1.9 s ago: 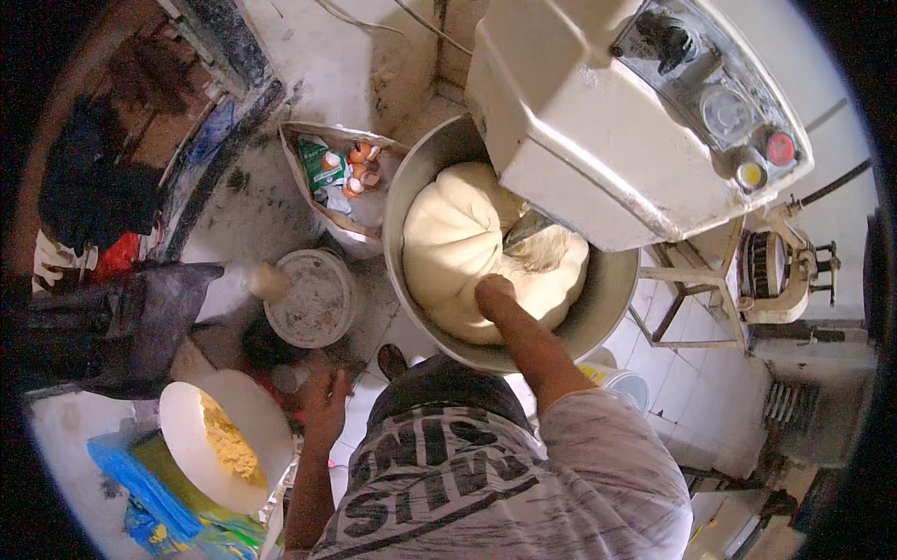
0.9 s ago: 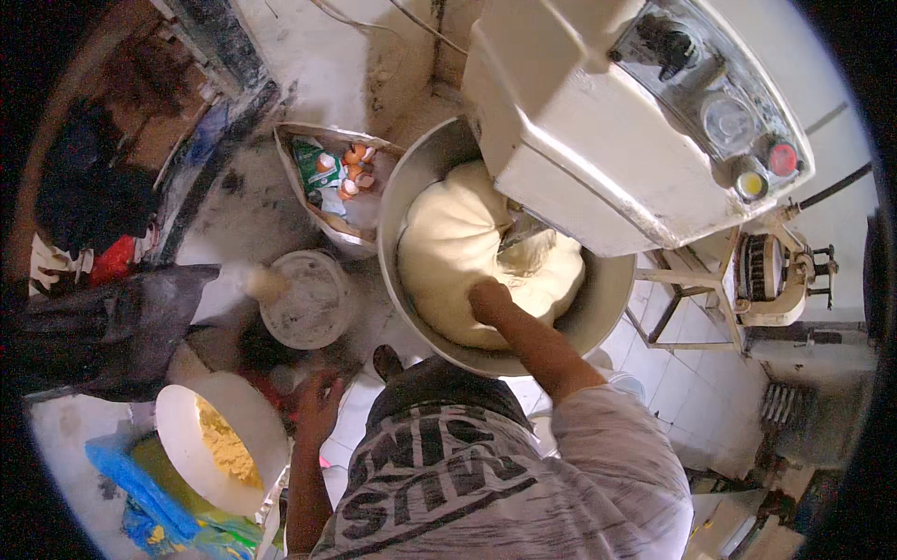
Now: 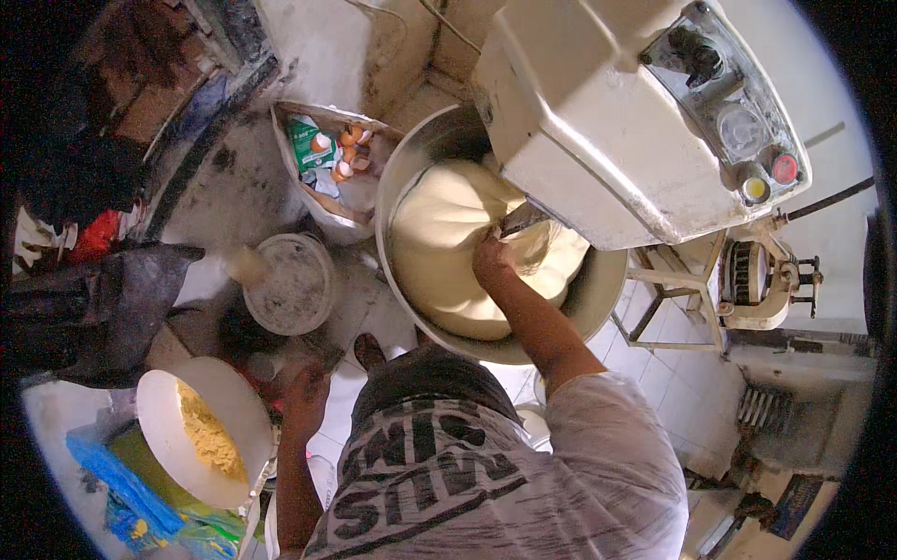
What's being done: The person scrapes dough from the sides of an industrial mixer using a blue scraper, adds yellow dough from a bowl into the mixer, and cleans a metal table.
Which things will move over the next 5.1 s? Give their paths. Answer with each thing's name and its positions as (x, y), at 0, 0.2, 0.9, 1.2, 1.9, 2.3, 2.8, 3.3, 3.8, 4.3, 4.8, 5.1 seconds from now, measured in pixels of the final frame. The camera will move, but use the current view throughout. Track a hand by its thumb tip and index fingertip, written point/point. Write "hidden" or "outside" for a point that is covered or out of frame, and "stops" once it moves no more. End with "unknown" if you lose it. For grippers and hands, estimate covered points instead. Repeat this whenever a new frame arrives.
left hand: (325, 379)/(322, 368) (318, 382)/(312, 371) (321, 379)/(315, 369) (325, 377)/(320, 371) (327, 404)/(316, 387) (321, 383)/(315, 374) (317, 379)/(311, 370) (323, 376)/(319, 367) (328, 391)/(323, 383) (321, 387)/(316, 381) (333, 377)/(328, 368) (344, 368)/(339, 363)
right hand: (480, 251)/(489, 228) (482, 267)/(485, 243) (495, 295)/(498, 292) (503, 289)/(499, 269) (428, 304)/(433, 288) (501, 338)/(506, 323) (476, 292)/(479, 289) (440, 246)/(450, 200) (411, 272)/(423, 258) (457, 327)/(465, 307) (478, 293)/(484, 288) (509, 319)/(515, 310)

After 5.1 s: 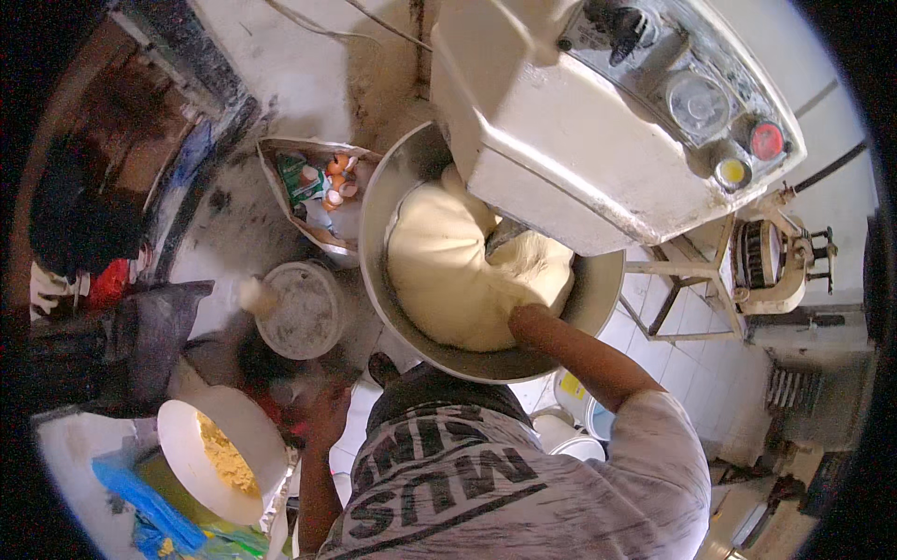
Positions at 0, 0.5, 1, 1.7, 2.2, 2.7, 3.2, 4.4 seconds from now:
large mass of pale dough: (467, 263) (458, 264) (471, 268) (430, 143) stops
left hand: (347, 392)/(343, 386) (358, 399)/(349, 391) (350, 390)/(343, 381) (386, 366)/(388, 360) (529, 532)/(531, 525) outside outside outside
right hand: (511, 330)/(517, 321) (434, 317)/(423, 283) (426, 294)/(422, 262) (492, 392)/(518, 370) outside outside outside outside

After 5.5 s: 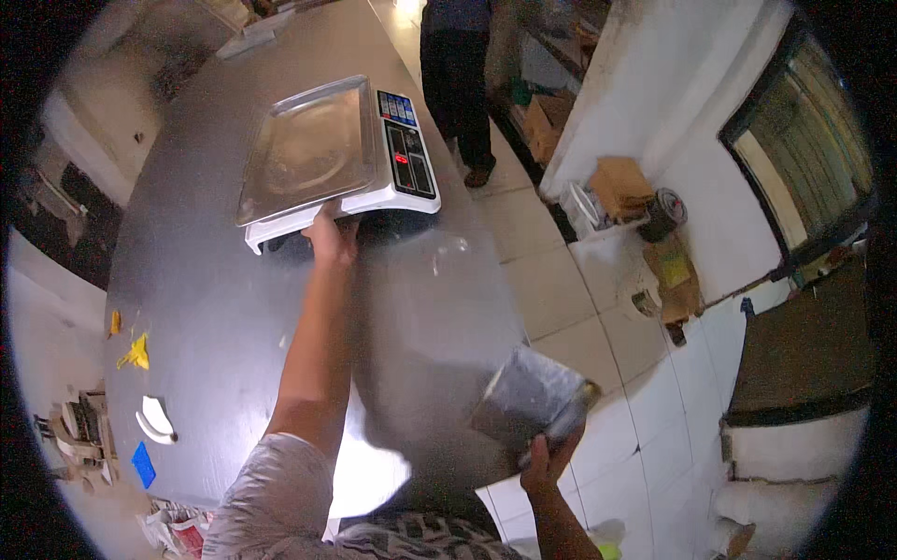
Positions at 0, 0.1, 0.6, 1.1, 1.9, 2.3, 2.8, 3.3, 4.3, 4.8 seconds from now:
digital weighing scale: (336, 158) (331, 164) (308, 258) stops
metal dough scraper: (535, 403) (531, 468) outside (354, 423) hidden hidden hidden hidden hidden (116, 540)
small pale scrap: (448, 252) (448, 252) (448, 252) outside hidden hidden hidden hidden hidden hidden
left hand: (335, 199)/(313, 199) (333, 197)/(309, 202) (483, 428)/(473, 388) outside outside unknown
right hand: (534, 440)/(573, 409) (534, 493)/(576, 460) outside/(592, 547) (403, 354)/(409, 350) outside (319, 528)/(315, 520) outside outside outside outside

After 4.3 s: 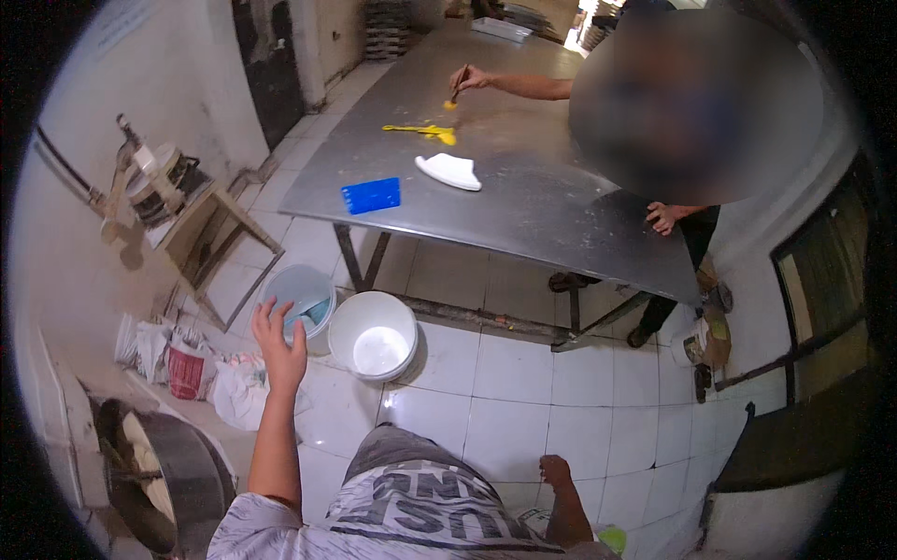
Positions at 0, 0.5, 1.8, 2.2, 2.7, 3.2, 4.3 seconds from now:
large mass of pale dough: (144, 462) (144, 462) (144, 462) (144, 462) (144, 462) (176, 487) (178, 489)
left hand: (295, 326)/(288, 308) (436, 194)/(439, 182) (315, 478)/(283, 466) outside outside outside outside
right hand: (537, 462)/(537, 460) (545, 461)/(543, 463) (502, 367)/(503, 367) (320, 411)/(319, 403) (168, 520)/(162, 511) (197, 515)/(175, 489) (174, 489)/(167, 481)

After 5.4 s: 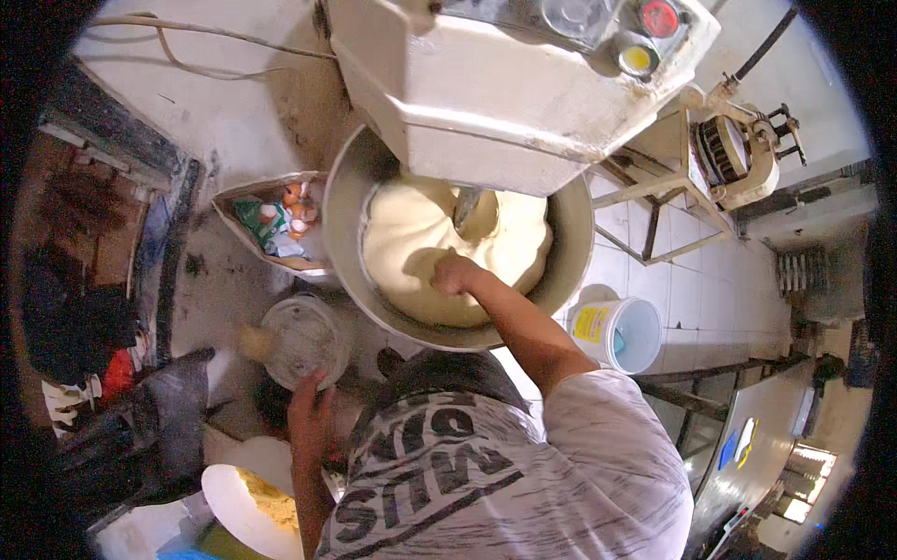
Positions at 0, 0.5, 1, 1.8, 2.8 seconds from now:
large mass of pale dough: (448, 249) (429, 246) stops
right hand: (439, 277)/(443, 271) (458, 281)/(468, 274) (494, 290)/(493, 283) (507, 288)/(511, 283) (435, 299)/(441, 273)

